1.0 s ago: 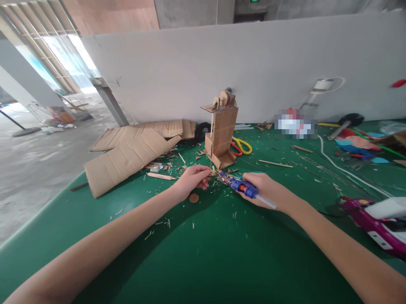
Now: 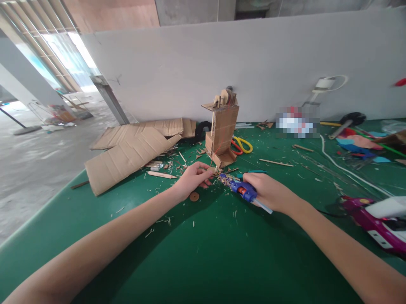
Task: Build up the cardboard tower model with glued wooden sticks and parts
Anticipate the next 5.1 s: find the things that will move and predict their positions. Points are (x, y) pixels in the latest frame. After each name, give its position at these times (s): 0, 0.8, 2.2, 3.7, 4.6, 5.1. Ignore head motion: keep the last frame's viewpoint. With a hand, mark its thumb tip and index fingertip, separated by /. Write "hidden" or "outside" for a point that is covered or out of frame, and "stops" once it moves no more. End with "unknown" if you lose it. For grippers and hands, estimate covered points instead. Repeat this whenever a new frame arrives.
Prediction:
blue hot glue gun: (240, 188) (242, 188) (242, 193) (242, 191) (243, 191) (252, 175)
right hand: (244, 192)/(249, 191) (243, 192)/(249, 191) (241, 195)/(251, 194) (242, 194)/(248, 192) (243, 192)/(248, 192) (250, 181)/(248, 174)

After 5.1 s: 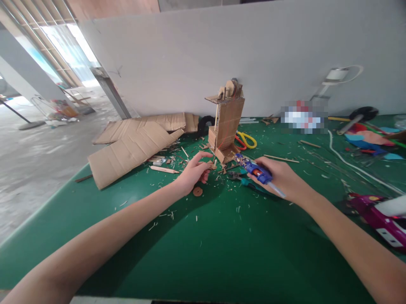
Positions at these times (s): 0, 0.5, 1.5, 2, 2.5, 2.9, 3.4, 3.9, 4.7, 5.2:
blue hot glue gun: (256, 171) (283, 152) (291, 155) stops
small cardboard disc: (212, 165) (210, 162) (228, 175) (259, 144) (254, 151) stops
long thin wooden stick: hidden hidden hidden hidden hidden hidden hidden hidden (180, 125) (222, 155)
large creased cardboard sheet: (131, 152) (131, 152) (131, 152) (131, 152) (131, 152) (124, 150) (124, 141) stops
left hand: (211, 165)/(212, 158) (209, 162)/(209, 160) (230, 179)/(221, 172) (209, 166)/(206, 168) (212, 174)/(199, 181) (170, 151)/(170, 155) (174, 147)/(173, 146) (174, 147)/(174, 147) (181, 129)/(179, 128) (203, 154)/(197, 155)
right hand: (254, 176)/(252, 169) (283, 157)/(289, 147) (236, 181)/(231, 185) (263, 142)/(260, 144) (256, 148)/(255, 148) (252, 162)/(246, 158) (247, 165)/(239, 162) (247, 166)/(240, 164) (247, 172)/(240, 168) (245, 167)/(242, 153)

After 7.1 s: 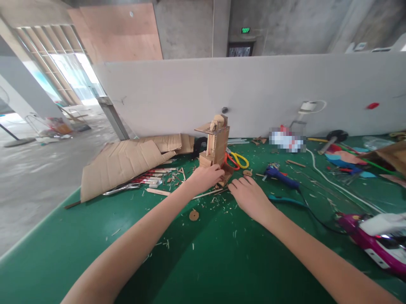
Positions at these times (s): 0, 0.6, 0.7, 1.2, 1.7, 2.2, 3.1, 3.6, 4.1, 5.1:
cardboard tower model: (216, 148) (202, 148) stops
left hand: (221, 178)/(220, 177) (214, 177)/(215, 176) (212, 177)/(217, 175) (216, 177)/(218, 175) (214, 179)/(219, 176) (216, 179)/(219, 176) (216, 183)/(219, 175) (216, 179)/(220, 176) stops
right hand: (237, 191)/(232, 191) (240, 191)/(234, 192) (238, 193)/(231, 192) (238, 196)/(231, 194) (231, 196)/(224, 194) (229, 197)/(224, 196) (225, 194)/(222, 193) (225, 193)/(221, 190) (222, 194)/(230, 189) (223, 187)/(226, 195)

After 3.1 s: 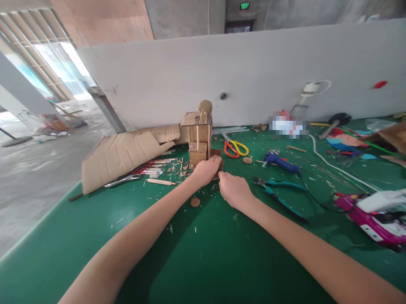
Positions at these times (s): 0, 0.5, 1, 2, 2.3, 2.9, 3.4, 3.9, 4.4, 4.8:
cardboard tower model: (200, 135) (200, 136) (199, 135) (199, 135) (198, 136) (199, 135) (198, 135) (202, 135) (211, 141) (210, 140)
left hand: (216, 170)/(219, 163) (216, 167)/(220, 164) (216, 165)/(219, 161) (215, 166)/(220, 162) (214, 165)/(218, 162) (215, 167)/(218, 163) (215, 166)/(219, 163) (212, 166)/(216, 169) (200, 169)/(204, 164) (197, 173)/(194, 176)
right hand: (225, 180)/(222, 180) (225, 180)/(221, 177) (222, 181)/(230, 176) (224, 174)/(226, 182) (226, 180)/(226, 182) (219, 168)/(222, 175) (216, 178)/(221, 177) (218, 173)/(220, 174) (224, 169)/(219, 162) (223, 170)/(220, 161)

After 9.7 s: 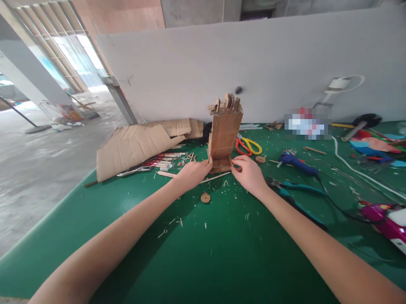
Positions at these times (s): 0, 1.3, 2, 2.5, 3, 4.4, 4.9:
cardboard tower model: (225, 135) (222, 135) (220, 136) (219, 136) (219, 134) (217, 132) (221, 132)
left hand: (204, 170)/(208, 171) (221, 174)/(224, 173) (225, 174)/(230, 174) (225, 174)/(229, 175) (225, 172)/(228, 174) (222, 172)/(215, 170) (223, 170)/(218, 170)
right hand: (233, 167)/(230, 165) (237, 163)/(240, 161) (239, 162)/(238, 163) (238, 161)/(237, 163) (238, 161)/(237, 164) (236, 164)/(235, 159) (235, 163)/(234, 155)

